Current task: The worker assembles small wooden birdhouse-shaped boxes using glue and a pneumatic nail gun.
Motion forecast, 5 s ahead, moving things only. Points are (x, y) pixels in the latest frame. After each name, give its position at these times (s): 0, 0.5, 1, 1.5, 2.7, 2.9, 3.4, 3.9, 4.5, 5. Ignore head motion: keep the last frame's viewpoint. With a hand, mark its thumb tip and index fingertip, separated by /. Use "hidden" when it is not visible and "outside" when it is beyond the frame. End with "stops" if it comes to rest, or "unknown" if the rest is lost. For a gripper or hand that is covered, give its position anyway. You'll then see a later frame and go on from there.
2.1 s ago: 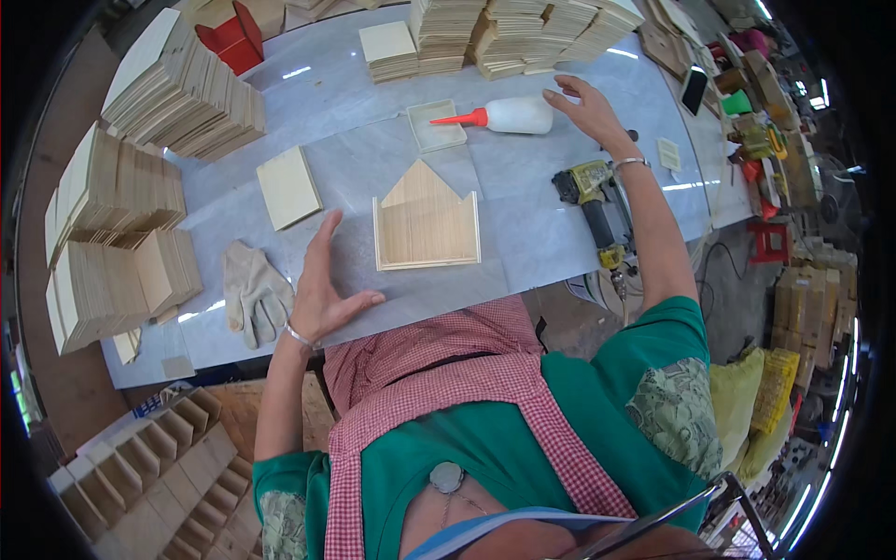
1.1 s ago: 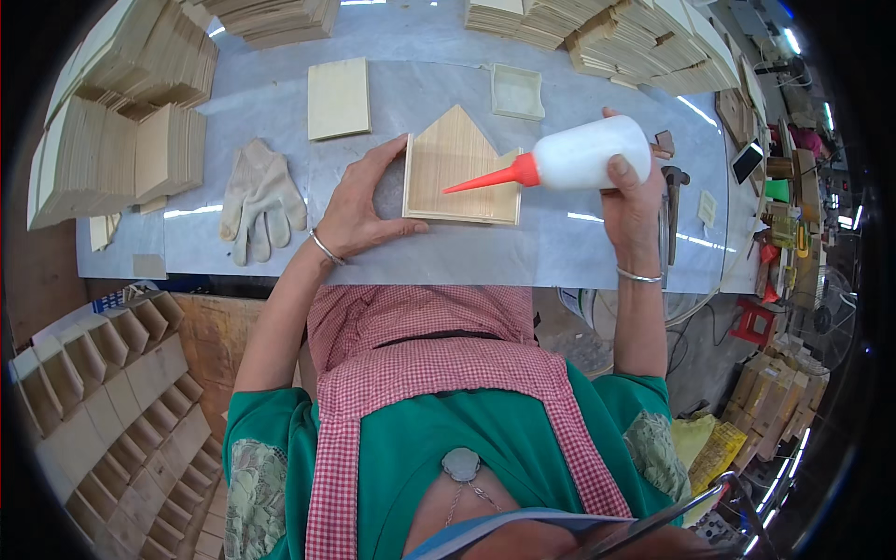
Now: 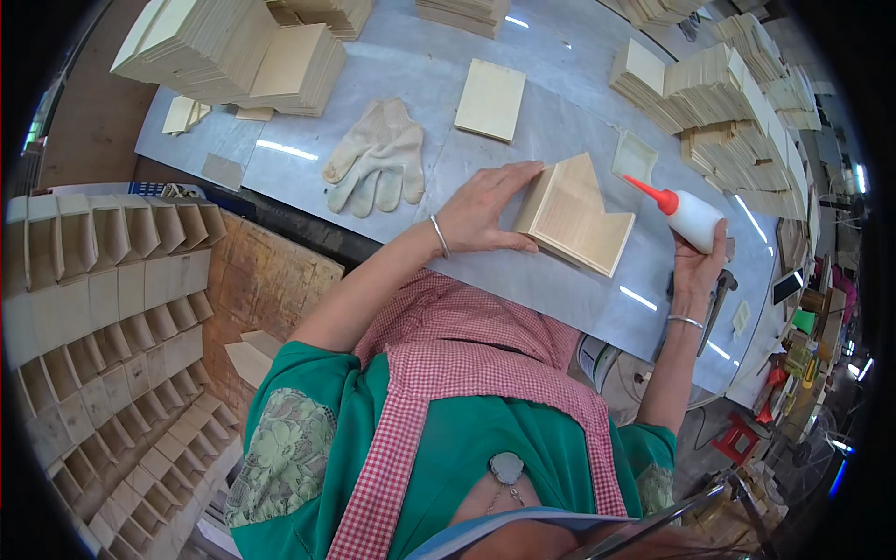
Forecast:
left hand: (531, 253)/(540, 164) (503, 283)/(503, 218) (345, 318)/(334, 282) (300, 294)/(315, 271) (336, 265)/(343, 250) (310, 243)/(320, 224) (331, 223)/(345, 207) outside unknown
right hand: (723, 222)/(707, 209) (718, 215)/(713, 219) (814, 282)/(804, 214) (813, 290)/(799, 206) (770, 286)/(757, 243) (767, 288)/(756, 247) (774, 312)/(761, 267) unknown

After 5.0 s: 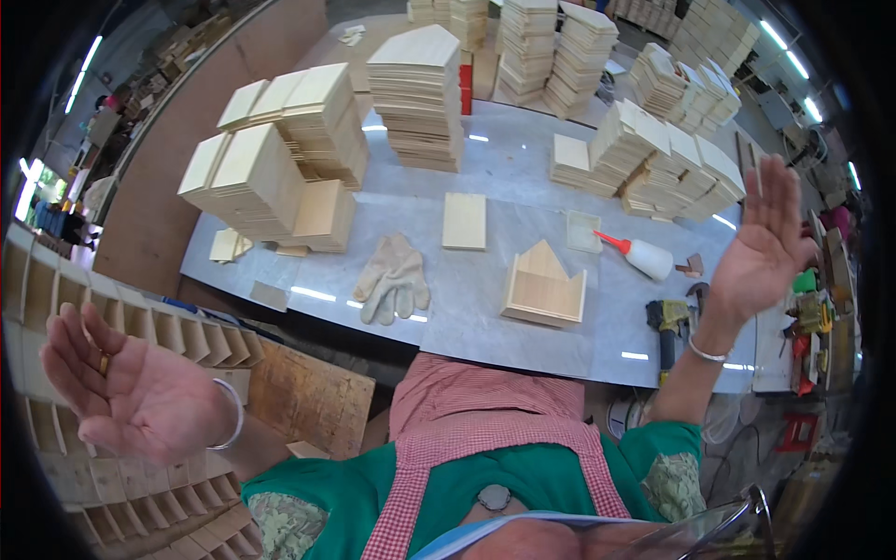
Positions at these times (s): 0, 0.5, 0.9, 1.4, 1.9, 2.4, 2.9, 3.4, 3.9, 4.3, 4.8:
open house-shaped wooden box: (543, 287) (543, 287) (543, 287) (543, 287) (543, 287) (543, 287) (543, 287) (543, 287) (609, 366) (625, 370) (599, 304)
left hand: (83, 429)/(51, 335) (128, 284)/(146, 200) (274, 178)/(311, 125) unknown
right hand: (817, 253)/(790, 171) (788, 253)/(761, 203) (782, 307)/(766, 267) (775, 321)/(760, 286) (767, 314)/(753, 285) (765, 311)/(749, 283) (754, 296)/(734, 266) (652, 258)/(660, 249) (700, 307)/(661, 273) (653, 352)/(659, 323) (628, 298)/(636, 304)

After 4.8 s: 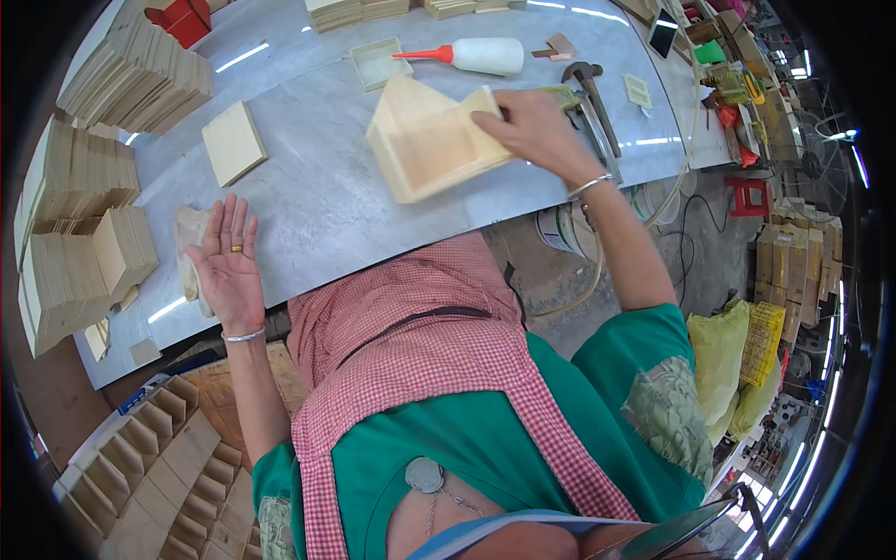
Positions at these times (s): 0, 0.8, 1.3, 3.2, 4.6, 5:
white glue bottle with red nozzle: (482, 56) (499, 64) (534, 53) (378, 69) (426, 102) (481, 101)
open house-shaped wooden box: (437, 140) (341, 158) (334, 160) stops
left hand: (186, 245)/(222, 199) (244, 249)/(213, 227) (343, 224)/(284, 153) stops
right hand: (475, 115)/(494, 117) (506, 76)/(513, 50) (554, 47)/(547, 33) (382, 51)/(390, 15) (433, 80)/(437, 39) (495, 80)/(498, 44)

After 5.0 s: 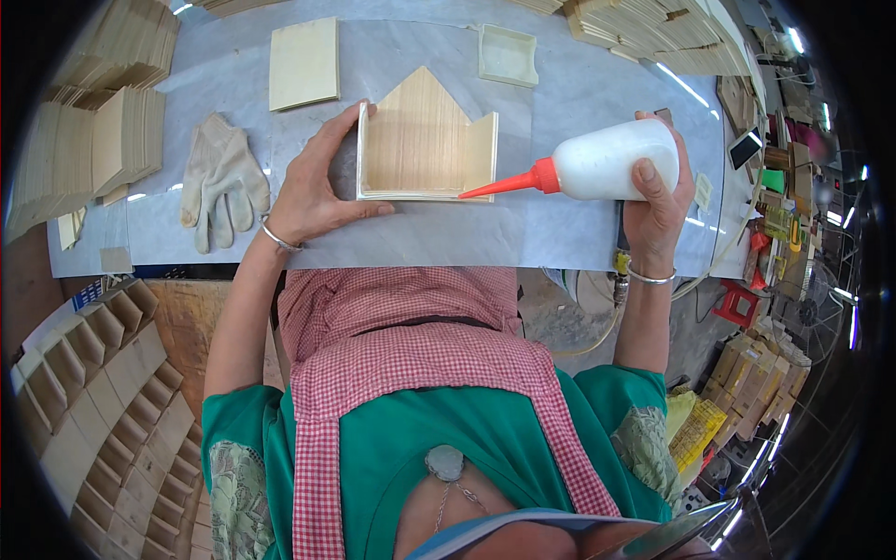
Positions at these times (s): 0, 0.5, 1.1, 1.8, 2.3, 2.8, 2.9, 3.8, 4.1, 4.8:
white glue bottle with red nozzle: (606, 162) (627, 174) (632, 125) (600, 93) (584, 97) (604, 92) stops
open house-shaped wooden box: (424, 144) hidden hidden (429, 191) stops
pentagonal wooden panel: hidden hidden hidden hidden hidden hidden hidden (348, 44) (421, 75) (433, 107)
right hand: (639, 161)/(647, 116) (659, 174)/(664, 134) (663, 121)/(666, 93) (643, 83)/(617, 82) (619, 96)/(627, 95) (603, 91)/(608, 74) (584, 87)/(590, 65) (458, 162)/(454, 122) (462, 136)/(461, 112) (501, 127)/(504, 110)

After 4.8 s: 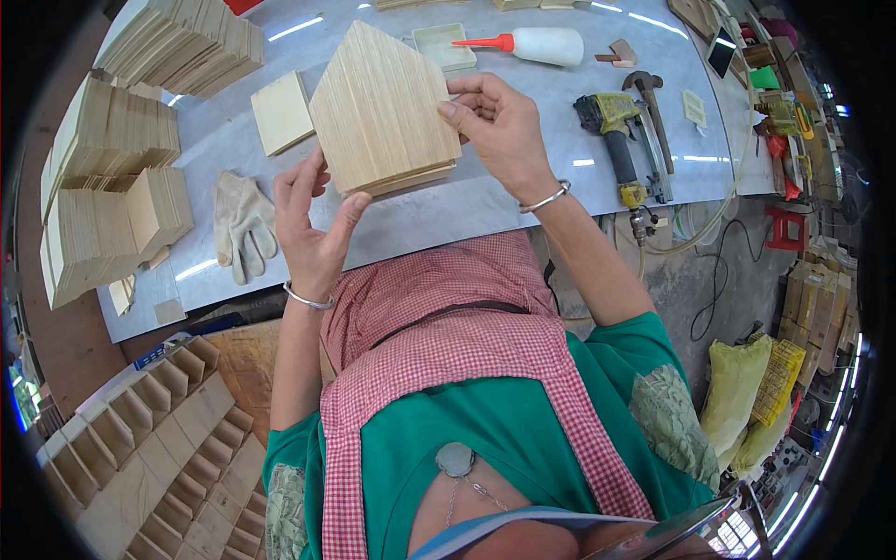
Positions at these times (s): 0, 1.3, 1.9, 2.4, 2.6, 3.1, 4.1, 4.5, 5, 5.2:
pentagonal wooden panel: (382, 112) (389, 129) (387, 121) stops
left hand: (364, 193)/(323, 147) (348, 196)/(333, 173) (349, 188)/(335, 170) (347, 189)/(334, 172) (349, 190)/(338, 169) (349, 189)/(340, 171) (358, 195)/(342, 167) (357, 184)/(348, 162) stops
right hand: (442, 106)/(444, 93) (466, 177)/(466, 160) (467, 163)/(467, 150) (468, 162)/(463, 151) (472, 162)/(468, 154) (472, 161)/(467, 151) (478, 161)/(471, 150) (470, 161)/(465, 150) (604, 155)/(619, 125) (615, 163)/(640, 129)

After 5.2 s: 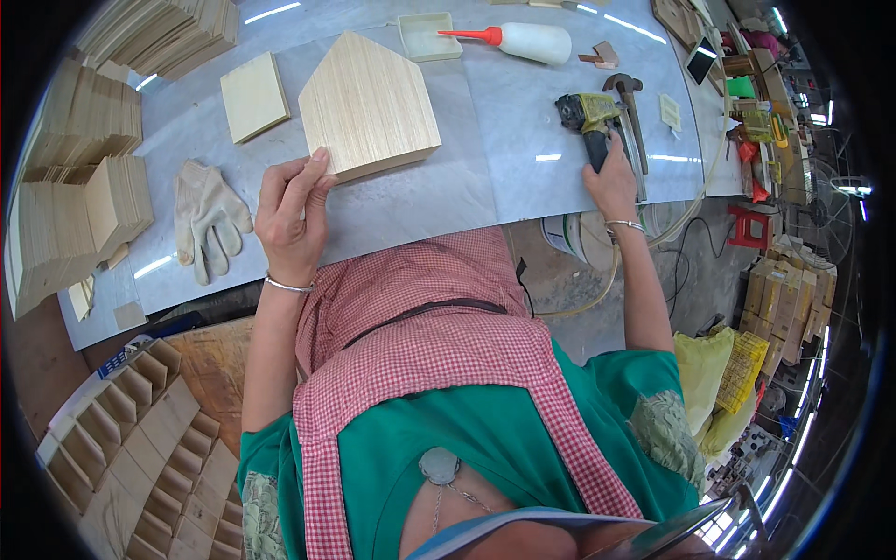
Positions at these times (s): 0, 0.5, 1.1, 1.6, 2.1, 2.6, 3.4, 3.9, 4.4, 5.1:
open house-shaped wooden box: (382, 165) (382, 165) (382, 165) (382, 165) (382, 165) (382, 165) (382, 165) (357, 155) (379, 177) (377, 178)
pentagonal wooden panel: (368, 106) (365, 104) (367, 103) (363, 104) (362, 103) (352, 95) (351, 93) (374, 103) (377, 121) (377, 126)
yellow pneumatic nail gun: (595, 130) (584, 142) (536, 148) (490, 149) (474, 147) (432, 155) (422, 153) (488, 120) (551, 133) (548, 142)
left hand: (328, 174)/(323, 151) (332, 174)/(325, 149) (334, 173)/(329, 150) (338, 174)/(331, 149) (339, 172)/(333, 149) (316, 185)/(331, 149) (317, 190)/(330, 148) (329, 119)/(337, 100) (346, 157)/(356, 159) (341, 155)/(352, 157)
right hand: (588, 161)/(615, 130) (580, 188)/(584, 178) (530, 211)/(536, 201) (494, 222)/(504, 207) (484, 222)/(502, 209) (446, 237)/(463, 229) (438, 232)/(441, 209) (494, 194)/(513, 191) (554, 201)/(561, 182) (545, 207)/(551, 191)

